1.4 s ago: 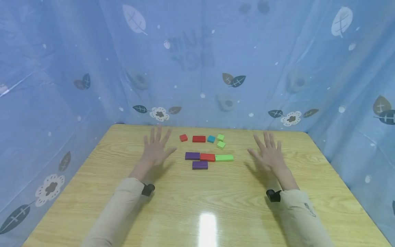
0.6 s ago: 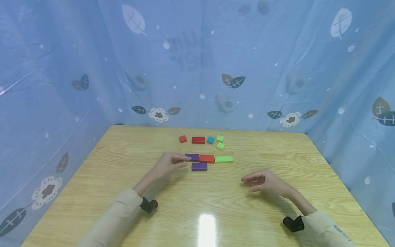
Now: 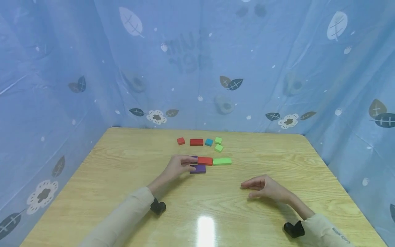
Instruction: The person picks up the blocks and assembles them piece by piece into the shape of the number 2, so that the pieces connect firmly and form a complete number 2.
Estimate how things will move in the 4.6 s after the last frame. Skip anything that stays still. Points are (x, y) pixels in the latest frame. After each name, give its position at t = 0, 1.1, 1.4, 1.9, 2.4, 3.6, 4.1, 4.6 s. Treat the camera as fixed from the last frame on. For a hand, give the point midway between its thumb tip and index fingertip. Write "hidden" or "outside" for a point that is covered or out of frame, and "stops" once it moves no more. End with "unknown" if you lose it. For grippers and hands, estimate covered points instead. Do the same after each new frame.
purple rectangular block: (198, 169) (197, 171) (197, 173) (198, 180) (204, 188) (209, 197) stops
left hand: (197, 165) (197, 172) (196, 174) (197, 180) (202, 189) (208, 199) stops
right hand: (247, 192) (248, 191) (248, 192) (247, 192) (248, 192) (248, 190) (245, 175) (235, 162)

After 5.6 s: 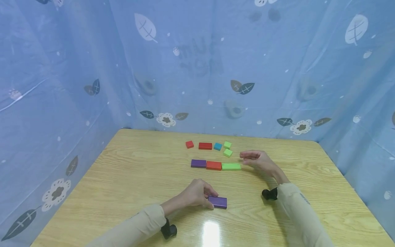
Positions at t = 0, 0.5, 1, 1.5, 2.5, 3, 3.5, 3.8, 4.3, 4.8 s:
long lime green block: (231, 167) (231, 167) (232, 166) (239, 165) (244, 179) (245, 187) (246, 197) (246, 199) (244, 200) (239, 200)
right hand: (244, 159) (240, 165) (240, 166) (248, 166) (255, 180) (256, 188) (257, 198) (256, 200) (253, 199) (248, 202)

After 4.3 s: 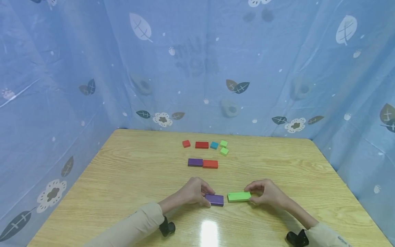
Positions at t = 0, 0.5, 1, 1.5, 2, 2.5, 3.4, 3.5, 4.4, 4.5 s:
long lime green block: (239, 197) (235, 198) (235, 197) (234, 198) (231, 197) (231, 198) stops
left hand: (213, 203) (213, 203) (213, 202) (213, 203) (213, 203) (213, 203) (206, 168) (200, 158) (194, 153) (193, 153)
right hand: (249, 197) (244, 199) (243, 198) (230, 201) (223, 201) (222, 203) stops

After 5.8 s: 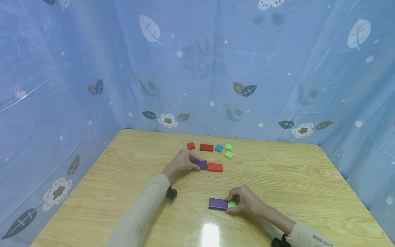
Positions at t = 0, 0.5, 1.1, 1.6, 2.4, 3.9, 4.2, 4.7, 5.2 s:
purple rectangular block: (200, 165) (204, 163) (207, 167) (211, 173) (214, 180) (217, 190) (217, 189) (221, 189) (222, 189)
left hand: (201, 165) (205, 164) (208, 168) (212, 176) (215, 183) (218, 196) (219, 196) (223, 196) (224, 195)

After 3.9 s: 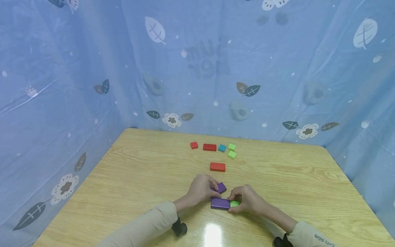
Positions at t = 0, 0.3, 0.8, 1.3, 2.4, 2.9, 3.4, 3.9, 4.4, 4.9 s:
right hand: (229, 209) (229, 209) (229, 209) (230, 209) (229, 209) (229, 209) (228, 207) (240, 158) (226, 151) (219, 161)

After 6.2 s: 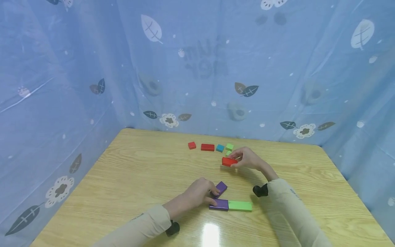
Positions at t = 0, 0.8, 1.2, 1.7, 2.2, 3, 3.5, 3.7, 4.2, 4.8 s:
bright red rectangular block: (230, 162) (237, 169) (235, 175) (231, 178) stops
right hand: (231, 164) (239, 171) (237, 177) (232, 181) (232, 180) (227, 179) (227, 179) (227, 179) (237, 153) (232, 155)

